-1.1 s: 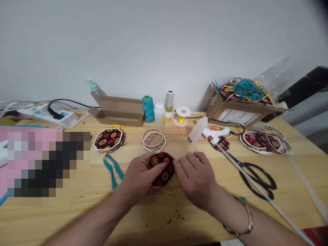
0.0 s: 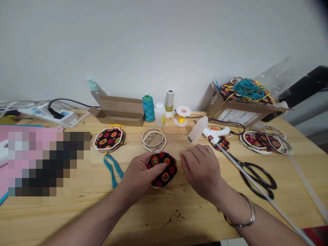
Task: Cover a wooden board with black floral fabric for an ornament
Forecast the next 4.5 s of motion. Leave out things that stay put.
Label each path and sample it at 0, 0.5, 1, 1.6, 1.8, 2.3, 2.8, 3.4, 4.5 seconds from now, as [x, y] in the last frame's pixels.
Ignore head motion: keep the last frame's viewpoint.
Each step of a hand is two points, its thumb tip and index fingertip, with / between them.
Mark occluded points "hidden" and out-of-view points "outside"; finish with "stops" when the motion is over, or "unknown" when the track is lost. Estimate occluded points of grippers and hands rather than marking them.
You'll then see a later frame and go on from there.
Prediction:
wooden board with black floral fabric: [161, 169] [161, 168] [162, 169] [162, 169] [161, 169] [165, 175] [170, 156] [175, 165] [177, 164]
left hand: [169, 162]/[169, 156] [167, 160]/[167, 154] [169, 162]/[169, 155] [169, 162]/[168, 156] [168, 161]/[167, 155] [172, 167]/[171, 160] [164, 156]/[165, 158] [168, 159]/[170, 164] [170, 163]/[169, 169]
right hand: [184, 155]/[183, 159] [179, 157]/[178, 157] [178, 163]/[175, 162] [179, 160]/[178, 163] [182, 155]/[184, 161] [173, 163]/[174, 167] [181, 147]/[180, 154] [177, 152]/[177, 157] [179, 150]/[179, 156]

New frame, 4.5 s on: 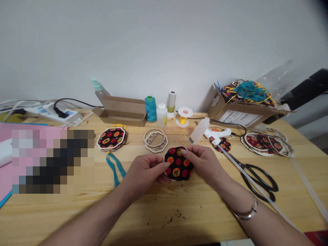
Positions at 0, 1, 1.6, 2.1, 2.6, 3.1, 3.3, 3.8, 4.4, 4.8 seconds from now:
wooden board with black floral fabric: [178, 164] [171, 171] [173, 159] [169, 153] [170, 154] [170, 153] [171, 154] [171, 155] [172, 157] [169, 160]
left hand: [172, 163]/[171, 169] [171, 160]/[168, 161] [172, 162]/[172, 161] [168, 157]/[169, 157] [165, 154]/[167, 159] [163, 152]/[165, 156] [163, 152]/[165, 156] [164, 152]/[168, 158] [164, 152]/[170, 156] [164, 150]/[168, 159]
right hand: [181, 150]/[181, 157] [176, 157]/[175, 163] [181, 149]/[179, 155] [176, 157]/[179, 165] [180, 151]/[179, 157] [181, 148]/[181, 157] [181, 147]/[180, 156] [179, 152]/[182, 157] [179, 153]/[185, 162] [177, 155]/[182, 163]

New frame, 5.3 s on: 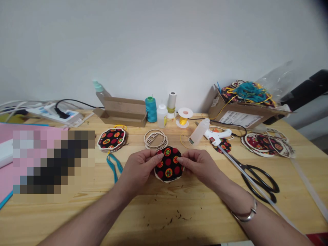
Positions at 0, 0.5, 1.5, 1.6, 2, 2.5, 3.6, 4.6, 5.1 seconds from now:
wooden board with black floral fabric: [169, 164] [170, 162] [171, 161] [171, 161] [170, 159] [169, 158] [170, 162] [175, 182] [178, 168]
left hand: [166, 154]/[165, 159] [168, 157]/[171, 159] [171, 163]/[171, 165] [171, 162]/[171, 165] [170, 161]/[170, 164] [170, 160]/[170, 163] [168, 157]/[171, 158] [172, 165]/[171, 175] [171, 162]/[175, 166]
right hand: [176, 158]/[180, 166] [178, 156]/[181, 163] [179, 154]/[180, 161] [179, 155]/[180, 161] [181, 149]/[180, 161] unknown

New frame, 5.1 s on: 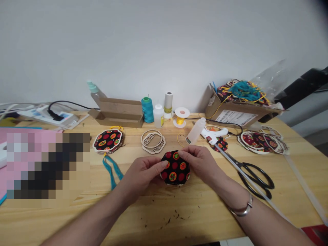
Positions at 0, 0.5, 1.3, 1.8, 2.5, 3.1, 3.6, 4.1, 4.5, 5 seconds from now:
wooden board with black floral fabric: [175, 168] [172, 160] [170, 156] [170, 156] [168, 155] [168, 156] [168, 156] [170, 157] [170, 158] [169, 163]
left hand: [168, 162]/[172, 166] [168, 164]/[170, 166] [166, 160]/[169, 161] [171, 165]/[172, 167] [169, 164]/[170, 165] [171, 167]/[170, 166] [171, 168]/[171, 165] [172, 170]/[172, 168] [165, 158]/[170, 159] [167, 161]/[170, 160]
right hand: [178, 152]/[177, 156] [180, 147]/[176, 157] [172, 168]/[169, 156] [171, 168]/[168, 157] [173, 163]/[171, 153] [173, 164]/[170, 156] [174, 164]/[170, 156] [173, 165]/[169, 153] [173, 166]/[168, 151] [174, 157]/[172, 153]

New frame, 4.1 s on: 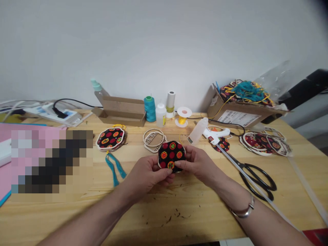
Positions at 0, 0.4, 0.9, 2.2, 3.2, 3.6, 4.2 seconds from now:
wooden board with black floral fabric: [172, 156] [172, 157] [171, 162] [167, 162] [168, 166] [172, 176] [171, 165]
black scissors: [251, 176] [251, 176] [251, 176] [250, 176] [208, 156] [185, 159] [192, 147]
left hand: [174, 169]/[174, 167] [167, 157]/[172, 158] [170, 160]/[172, 159] [169, 162]/[171, 158] [170, 165]/[173, 159] [174, 176]/[178, 167] [170, 161]/[173, 156]
right hand: [175, 164]/[171, 152] [175, 165]/[170, 150] [176, 156]/[174, 152] [255, 177]/[251, 176] [201, 163]/[200, 155] [177, 165]/[179, 158] [179, 157]/[183, 151]

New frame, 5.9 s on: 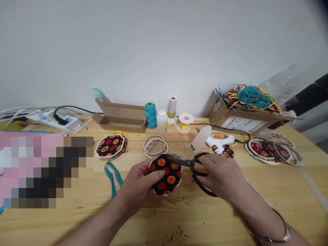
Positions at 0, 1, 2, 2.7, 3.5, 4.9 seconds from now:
wooden board with black floral fabric: [166, 175] [166, 175] [166, 174] [166, 175] [166, 177] [171, 187]
black scissors: [193, 166] [194, 164] [193, 164] [194, 163] [194, 163] [200, 161]
left hand: [167, 169]/[170, 165] [167, 171]/[170, 166] [167, 171]/[171, 168] [167, 172]/[171, 167] [168, 173]/[174, 169] [175, 183]/[181, 181]
right hand: [193, 173]/[200, 167] [193, 169]/[201, 164] [193, 167]/[203, 165] [195, 167]/[202, 162] [194, 165]/[205, 165] [192, 166]/[198, 165]

